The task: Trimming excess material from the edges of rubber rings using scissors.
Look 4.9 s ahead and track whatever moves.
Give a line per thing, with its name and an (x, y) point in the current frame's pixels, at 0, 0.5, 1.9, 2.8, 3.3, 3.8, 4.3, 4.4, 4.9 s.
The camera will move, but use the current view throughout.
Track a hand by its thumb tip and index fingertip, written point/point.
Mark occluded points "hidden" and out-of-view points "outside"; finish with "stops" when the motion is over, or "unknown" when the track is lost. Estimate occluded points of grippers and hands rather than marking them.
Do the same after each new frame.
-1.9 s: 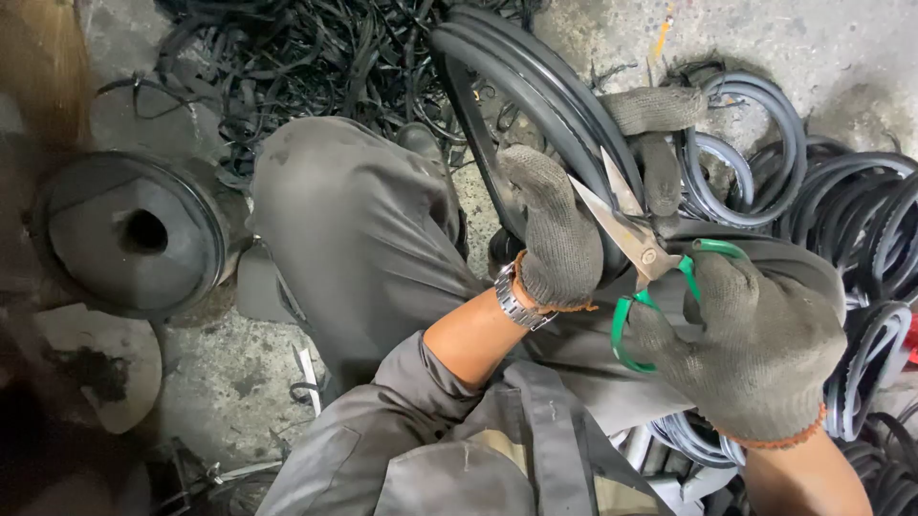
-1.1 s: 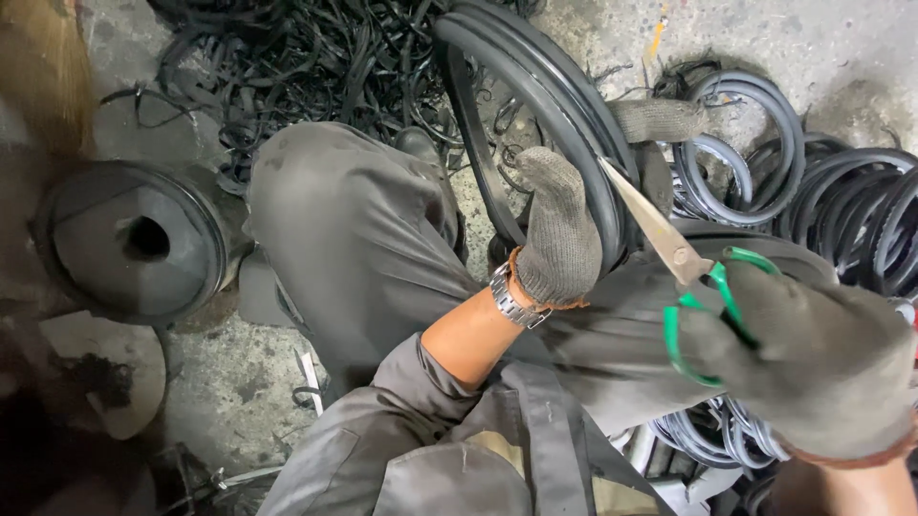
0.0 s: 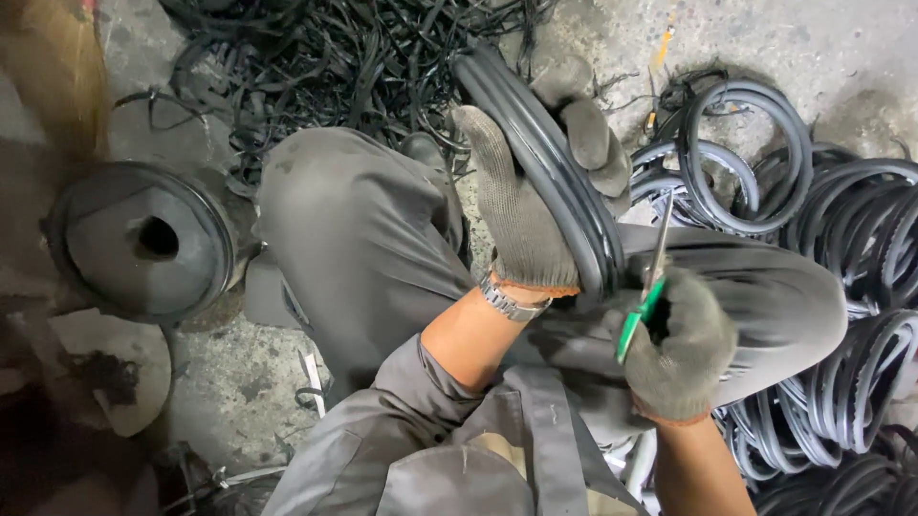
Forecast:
green-handled scissors: (653, 284) (618, 282) (620, 274) (629, 276) (637, 261) (624, 260) (631, 260) (642, 260) (648, 239)
black rubber ring: (545, 163) (525, 128) (513, 130) (526, 128) (550, 124) (533, 118) (532, 119) (536, 119) (554, 134)
left hand: (457, 124)/(564, 108) (458, 114)/(569, 95) (447, 126)/(546, 96) (464, 116)/(580, 102) (482, 198)/(535, 191) (498, 159)/(568, 147) (509, 159)/(577, 147) (511, 159)/(577, 146) (497, 159)/(611, 123)
right hand: (605, 309)/(649, 276) (604, 322)/(657, 273) (604, 314)/(668, 272) (617, 319)/(668, 272) (623, 303)/(681, 252) (594, 307)/(668, 255) (620, 312)/(687, 277) (632, 308)/(676, 285) (607, 283)/(641, 243)

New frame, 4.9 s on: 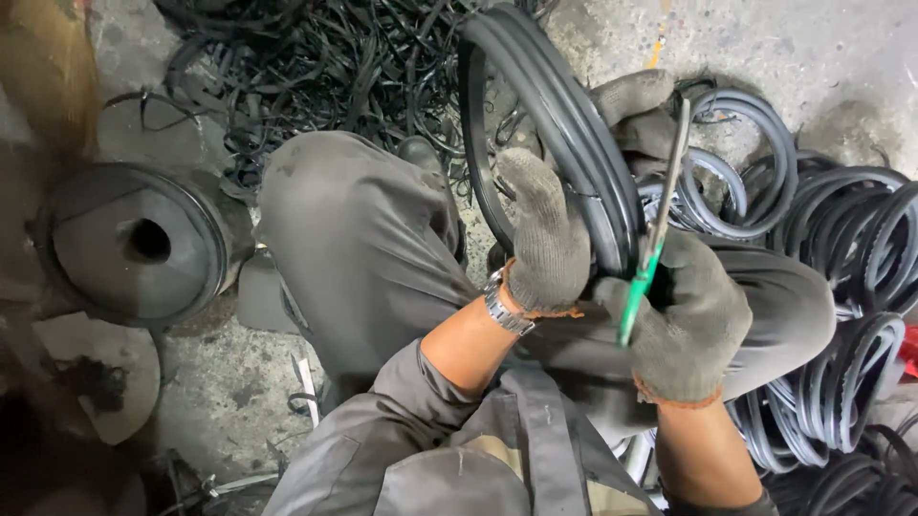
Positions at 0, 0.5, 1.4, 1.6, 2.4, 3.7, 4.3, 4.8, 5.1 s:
green-handled scissors: (654, 241) (642, 301) (615, 282) (617, 280) (705, 274) (630, 273) (766, 233) (659, 267) (659, 293)
black rubber ring: (565, 132) (543, 155) (520, 132) (514, 127) (527, 134) (531, 128) (541, 129) (548, 158) (535, 153)
left hand: (509, 155)/(625, 121) (446, 130)/(582, 100) (453, 231)/(520, 216) (442, 242)/(508, 227) (431, 268)/(495, 250) (466, 290)/(523, 268) (510, 175)/(591, 147) (446, 126)/(598, 68) (448, 118)/(568, 146)
right hand: (611, 284)/(647, 245) (610, 324)/(655, 289) (596, 327)/(660, 276) (597, 320)/(664, 281) (688, 311)/(687, 280) (612, 318)/(676, 281) (736, 273)/(718, 244) (603, 299)/(652, 260) (640, 321)/(664, 318)

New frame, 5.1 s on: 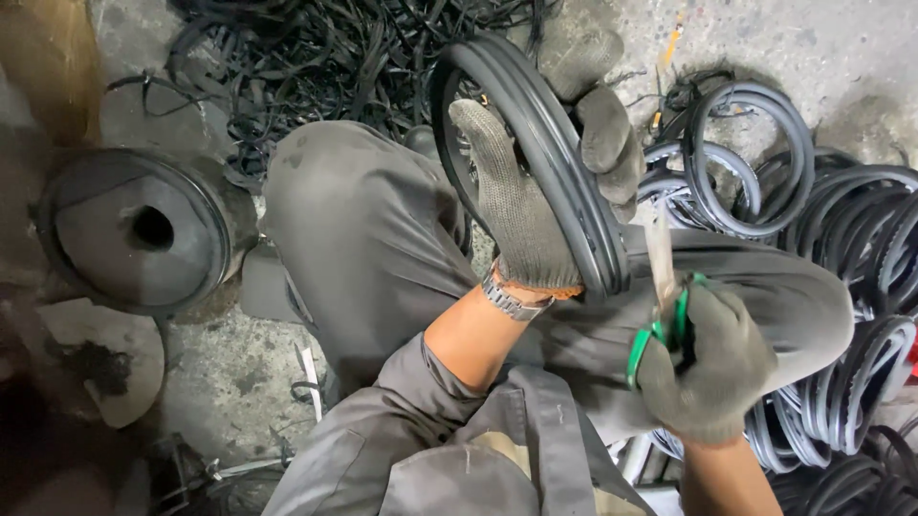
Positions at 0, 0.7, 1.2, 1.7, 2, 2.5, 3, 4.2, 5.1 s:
green-handled scissors: (666, 295) (625, 307) (625, 300) (707, 272) (628, 294) (627, 286) (633, 286) (645, 274) (641, 275)
black rubber ring: (545, 152) (528, 134) (530, 132) (538, 135) (540, 136) (537, 139) (534, 135) (547, 125) (545, 123)
left hand: (455, 113)/(580, 144) (459, 124)/(587, 113) (467, 137)/(613, 110) (477, 149)/(611, 116) (486, 150)/(606, 121) (464, 224)/(526, 209) (450, 250)/(511, 234) (454, 274)/(510, 255) (503, 156)/(592, 120)
right hand: (645, 323)/(670, 321) (608, 346)/(659, 303) (606, 334)/(662, 295) (707, 303)/(709, 274) (607, 331)/(664, 288) (607, 324)/(673, 283) (605, 329)/(676, 298) (627, 312)/(689, 281) (627, 323)/(683, 280)

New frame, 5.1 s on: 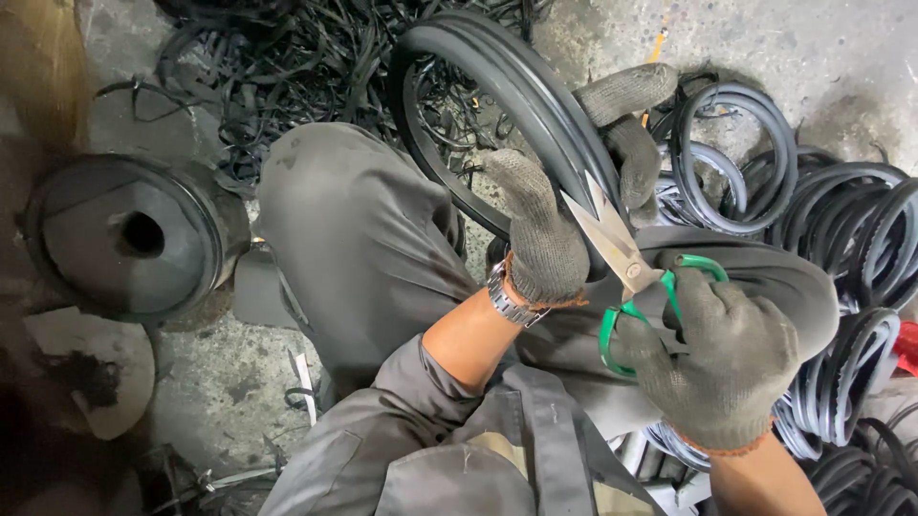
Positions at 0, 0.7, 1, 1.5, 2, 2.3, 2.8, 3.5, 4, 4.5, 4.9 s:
green-handled scissors: (633, 271) (721, 249) (686, 248) (689, 226) (642, 297) (613, 319) (608, 315) (696, 270) (619, 302) (618, 299) (680, 271)
black rubber ring: (534, 123) (563, 126) (593, 157) (612, 134) (599, 138) (592, 139) (587, 136) (609, 137) (590, 134) (582, 133) (607, 133)
left hand: (493, 156)/(580, 120) (518, 113)/(602, 135) (575, 92)/(625, 98) (638, 161)/(634, 107) (565, 131)/(580, 93) (553, 88)/(603, 89) (557, 86)/(594, 103) (569, 118)/(591, 92) (549, 114)/(569, 81) (547, 116)/(561, 83) (578, 124)/(598, 98)
right hand: (620, 319)/(673, 275) (706, 285)/(699, 260) (670, 277)/(674, 248) (640, 269)/(671, 238) (646, 333)/(661, 307) (617, 353)/(628, 333) (597, 348)/(625, 320) (675, 300)/(669, 287) (615, 337)/(630, 319) (600, 334)/(632, 317) (661, 308)/(668, 299)

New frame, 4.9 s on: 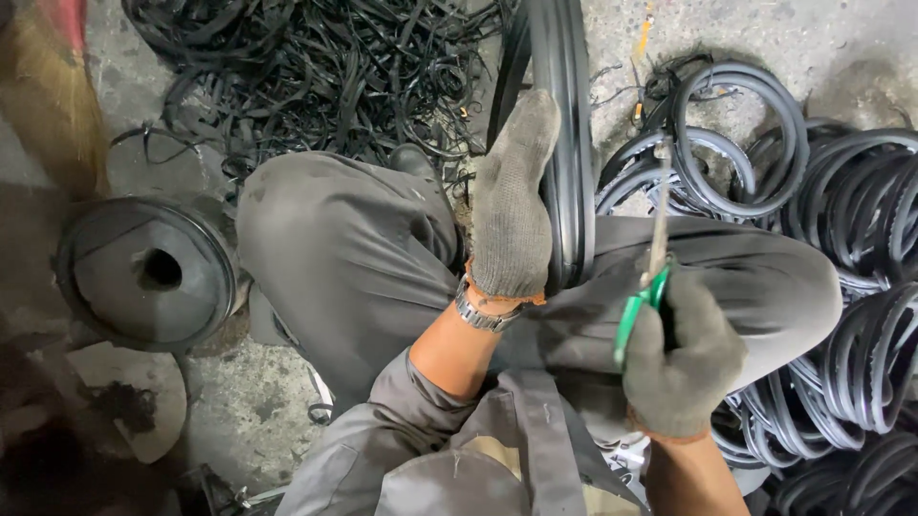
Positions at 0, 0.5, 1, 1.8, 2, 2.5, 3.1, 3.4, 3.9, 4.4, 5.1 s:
green-handled scissors: (656, 267) (603, 299) (603, 292) (607, 270) (610, 257) (644, 221) (622, 268) (600, 287) (593, 287) (656, 251) (599, 303)
black rubber ring: (567, 135) (546, 134) (545, 136) (548, 124) (551, 119) (556, 124) (577, 130) (569, 122) (561, 119) (599, 121) (557, 126)
left hand: (533, 131)/(557, 101) (502, 124)/(524, 87) (505, 140)/(515, 99) (518, 152)/(522, 110) (519, 155)/(522, 113) (514, 156)/(528, 104) (546, 115)/(567, 105) (543, 109)/(560, 101) (536, 102)/(551, 98) (586, 127)/(589, 130) (521, 122)/(535, 89)
right hand: (639, 305)/(645, 297) (601, 333)/(611, 314) (593, 329)/(619, 304) (598, 322)/(623, 296) (602, 313)/(631, 282) (645, 252)/(617, 241) (628, 308)/(625, 282) (600, 325)/(609, 300) (585, 328)/(598, 301) (639, 291)/(652, 261) (596, 342)/(607, 313)

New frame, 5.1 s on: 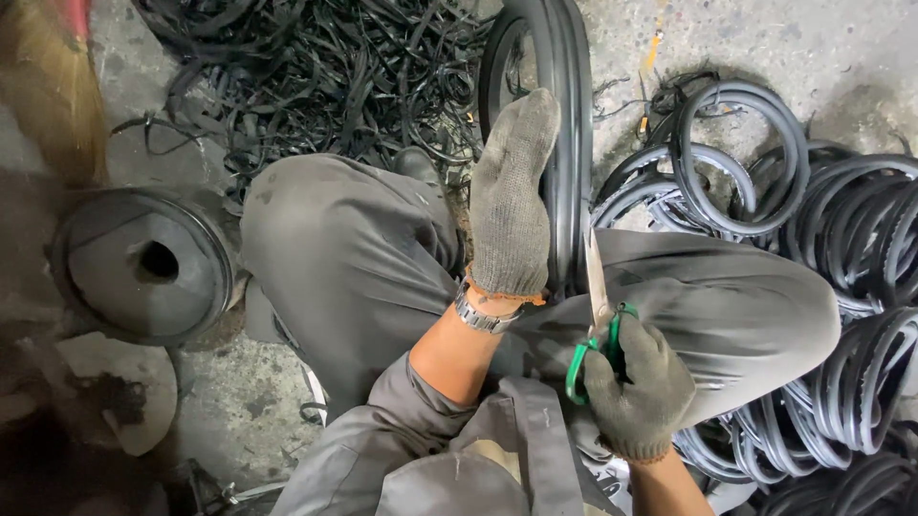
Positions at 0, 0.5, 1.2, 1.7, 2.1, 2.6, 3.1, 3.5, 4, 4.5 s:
green-handled scissors: (601, 311) (598, 309) (597, 299) (597, 293) (602, 284) (649, 263) (614, 310) (607, 307) (600, 297) (602, 287)
left hand: (531, 130)/(546, 98) (528, 130)/(537, 96) (529, 115)/(540, 97) (539, 116)/(546, 100) (547, 112)/(562, 97) (547, 146)/(562, 117) (548, 122)/(568, 114) (538, 140)/(549, 103) (542, 119)/(554, 104) (551, 127)/(556, 112)
right hand: (596, 349)/(609, 321) (586, 342)/(605, 323) (586, 343)/(611, 311) (587, 340)/(609, 308) (594, 330)/(608, 302) (652, 298)/(647, 263) (611, 345)/(620, 326) (598, 342)/(611, 325) (590, 335)/(605, 315) (589, 333)/(608, 308)

